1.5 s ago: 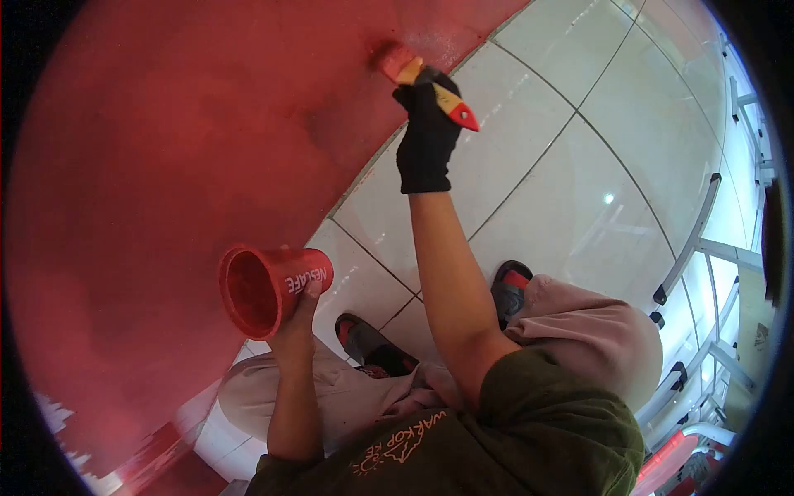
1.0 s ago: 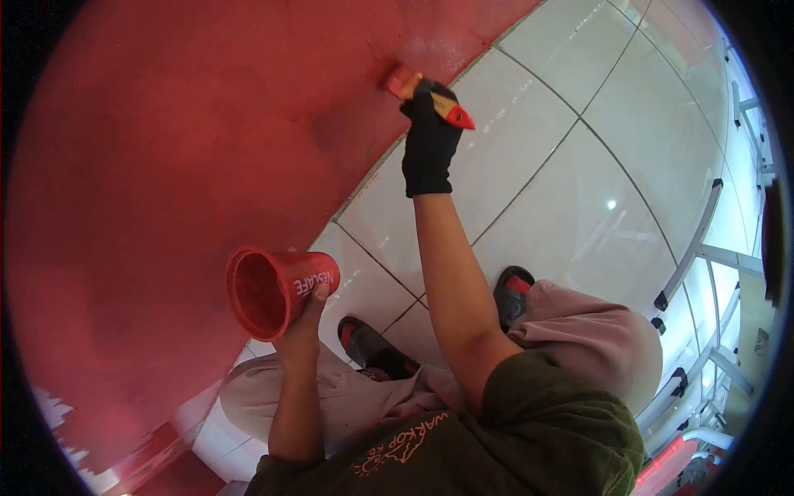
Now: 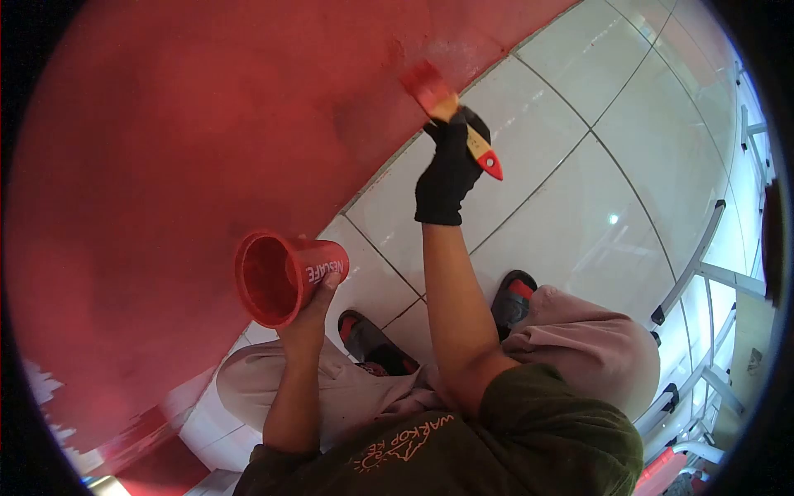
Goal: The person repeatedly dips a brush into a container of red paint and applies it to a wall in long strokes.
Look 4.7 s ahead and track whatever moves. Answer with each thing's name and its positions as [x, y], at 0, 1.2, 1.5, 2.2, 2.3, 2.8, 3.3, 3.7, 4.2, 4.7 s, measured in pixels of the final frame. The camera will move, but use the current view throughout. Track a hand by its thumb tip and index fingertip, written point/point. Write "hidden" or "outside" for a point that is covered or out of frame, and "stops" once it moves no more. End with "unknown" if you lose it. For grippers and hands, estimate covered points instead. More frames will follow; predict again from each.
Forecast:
paintbrush with red-tipped wooden handle: [450, 114] [420, 152] [388, 96] [386, 128] [399, 150] [400, 161] [379, 122] [410, 154] [436, 162] [395, 114]
red Nescafe plastic cup: [289, 275] [291, 279] [288, 277] [283, 279] [283, 279] [280, 278] [275, 277] [278, 276] [268, 275] [268, 275]
left hand: [328, 277]/[290, 245] [337, 280]/[293, 247] [335, 279]/[290, 246] [322, 278]/[275, 251] [325, 276]/[274, 248] [320, 279]/[276, 249] [312, 277]/[272, 254] [318, 275]/[276, 246] [306, 270]/[262, 245] [303, 269]/[256, 245]
right hand: [464, 119]/[462, 109] [425, 150]/[426, 143] [401, 103]/[404, 87] [393, 136]/[397, 126] [404, 152]/[405, 146] [407, 163]/[404, 157] [381, 134]/[386, 119] [407, 149]/[407, 144] [438, 158]/[436, 155] [391, 116]/[399, 104]

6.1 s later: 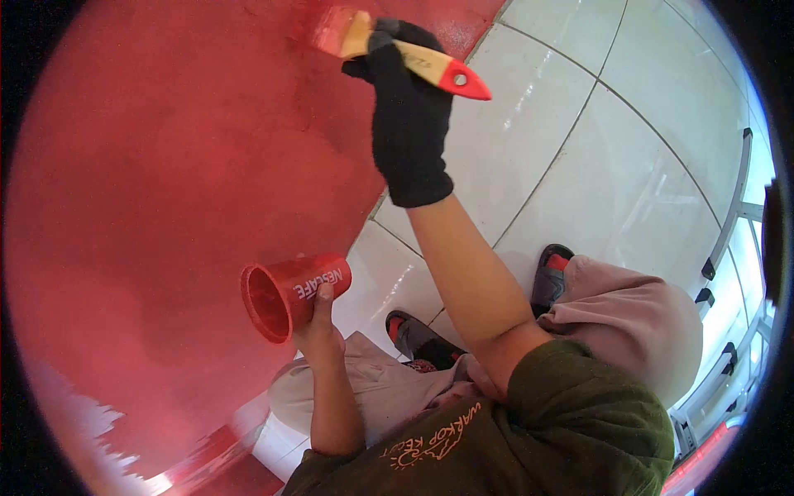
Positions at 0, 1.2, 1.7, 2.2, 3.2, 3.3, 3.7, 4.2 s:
paintbrush with red-tipped wooden handle: [388, 50] [389, 152] [367, 152] [397, 161] [107, 281] [100, 276] [147, 178] [230, 107]
red Nescafe plastic cup: [293, 294] [287, 301] [287, 303] [291, 297] [295, 269] [299, 260] [347, 222] [357, 216]
left hand: [325, 285]/[282, 269] [319, 290]/[277, 275] [319, 294]/[276, 277] [325, 290]/[285, 274] [340, 274]/[278, 253] [342, 267]/[281, 243] [378, 234]/[324, 199] [402, 230]/[332, 191]
right hand: [379, 47]/[379, 38] [385, 152]/[388, 143] [361, 153]/[367, 144] [409, 161]/[408, 152] [88, 278]/[93, 251] [97, 284]/[103, 258] [135, 178]/[147, 160] [205, 99]/[234, 94]

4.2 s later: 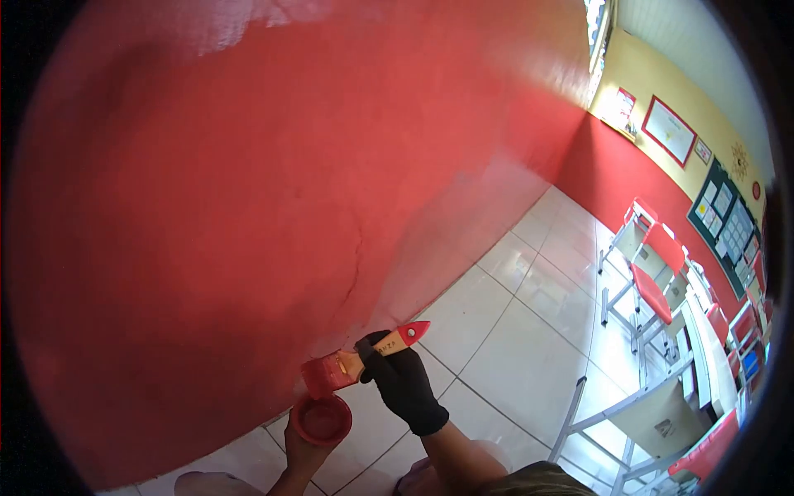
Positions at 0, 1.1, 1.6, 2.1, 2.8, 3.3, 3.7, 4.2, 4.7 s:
paintbrush with red-tipped wooden handle: [366, 357] [373, 361] [343, 401] [327, 402] [325, 404] [324, 405] [341, 386] [329, 391] [337, 372]
red Nescafe plastic cup: [323, 419] [314, 424] [326, 419] [321, 417] [319, 418] [319, 419] [313, 421] [290, 426] [282, 424]
left hand: [348, 434]/[313, 400] [339, 441]/[302, 406] [348, 436]/[313, 402] [342, 433]/[306, 402] [338, 434]/[302, 402] [336, 434]/[302, 404] [334, 435]/[298, 404] [325, 439]/[288, 408] [316, 429]/[297, 410]
right hand: [365, 349]/[361, 349] [369, 367]/[365, 366] [332, 403]/[334, 393] [317, 406]/[321, 398] [316, 409]/[319, 399] [315, 409]/[318, 401] [341, 372]/[340, 370] [326, 381]/[326, 390] [344, 359]/[332, 367]

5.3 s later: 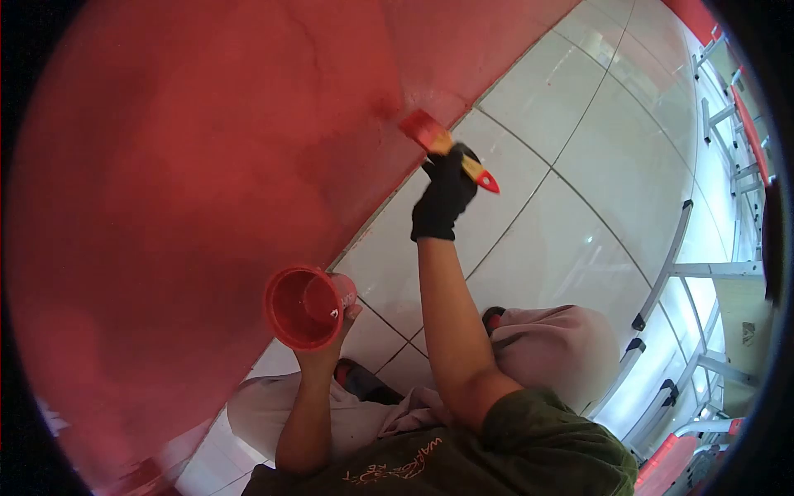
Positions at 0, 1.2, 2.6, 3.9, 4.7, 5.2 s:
paintbrush with red-tipped wooden handle: [449, 150] [442, 50] [439, 122] [436, 110] [441, 153] [423, 20]
red Nescafe plastic cup: [310, 306] [338, 308] [343, 326] [340, 328] stops
left hand: [359, 310]/[309, 276] [382, 321]/[334, 279] [391, 340]/[342, 295] [390, 340]/[341, 299] [390, 351]/[339, 303] [392, 348]/[337, 303]
right hand: [461, 147]/[457, 143] [469, 47]/[447, 41] [452, 117]/[449, 117] [453, 109]/[443, 108] [444, 140]/[442, 141] [433, 6]/[425, 6]

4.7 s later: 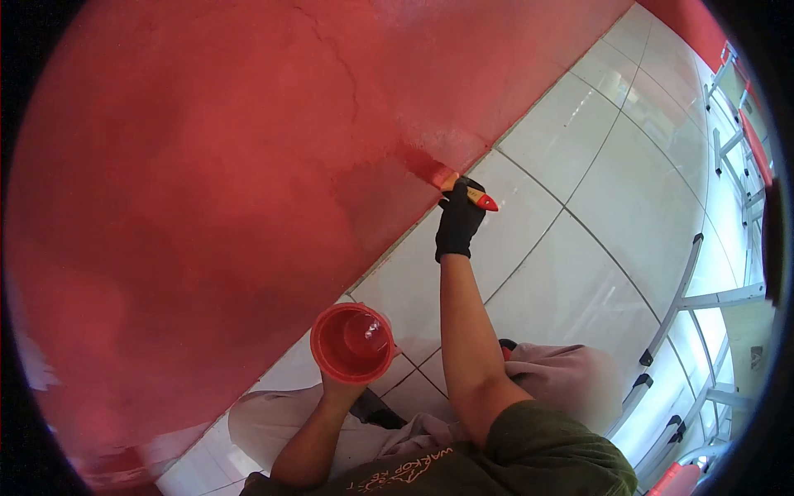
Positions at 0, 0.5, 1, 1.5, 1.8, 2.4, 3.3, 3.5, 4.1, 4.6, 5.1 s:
paintbrush with red-tipped wooden handle: [459, 187] [441, 69] [461, 166] [455, 63] [474, 30] [459, 121] [446, 165] [452, 208] [445, 195] [428, 72] [481, 184]
red Nescafe plastic cup: [354, 342] [354, 340] [359, 339] [355, 338] [360, 339] [360, 338] [362, 340] [370, 346] [367, 342] [368, 338] [355, 326]
left hand: [398, 361]/[355, 311] [400, 359]/[354, 311] [402, 360]/[358, 309] [395, 356]/[352, 309] [399, 360]/[357, 312] [404, 354]/[362, 308] [400, 360]/[356, 309] [396, 367]/[357, 315] [390, 360]/[353, 316] [386, 355]/[348, 314] [379, 348]/[339, 308]
right hand: [461, 175]/[460, 177] [449, 58]/[444, 57] [467, 159]/[464, 159] [481, 62]/[474, 60] [504, 33]/[486, 28] [476, 123]/[469, 119] [458, 164]/[455, 159] [458, 199]/[457, 201] [449, 190]/[443, 190] [419, 80]/[426, 85] [467, 190]/[480, 187]

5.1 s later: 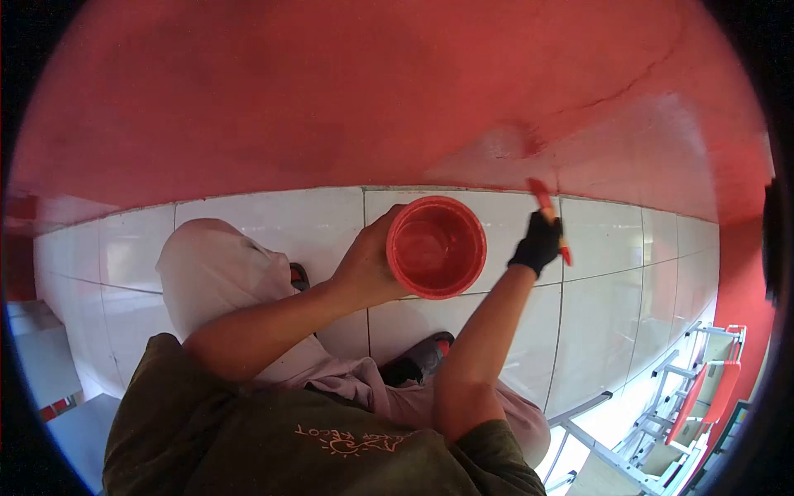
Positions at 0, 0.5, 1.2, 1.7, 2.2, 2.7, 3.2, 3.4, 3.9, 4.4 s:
paintbrush with red-tipped wooden handle: [550, 218] [589, 217] [464, 202] [462, 198] [471, 199] [518, 188] [496, 167] [505, 159] [561, 213] [651, 178]
red Nescafe plastic cup: [435, 247] [434, 229] [426, 223] [425, 221] [427, 222] [418, 212] [372, 198] [360, 197] [368, 196] [384, 205]
left hand: [442, 283]/[434, 218] [440, 264]/[423, 199] [434, 264]/[415, 192] [433, 262]/[413, 187] [434, 261]/[416, 190] [429, 254]/[407, 183] [414, 243]/[400, 189] [398, 227]/[382, 177] [402, 231]/[381, 181] [417, 241]/[400, 188]
right hand: [539, 212]/[545, 218] [625, 217]/[628, 196] [489, 191]/[503, 159] [492, 190]/[505, 157] [497, 191]/[510, 155] [533, 173]/[539, 150] [509, 148]/[495, 155] [524, 139]/[504, 150] [576, 222]/[565, 213] [657, 192]/[650, 184]

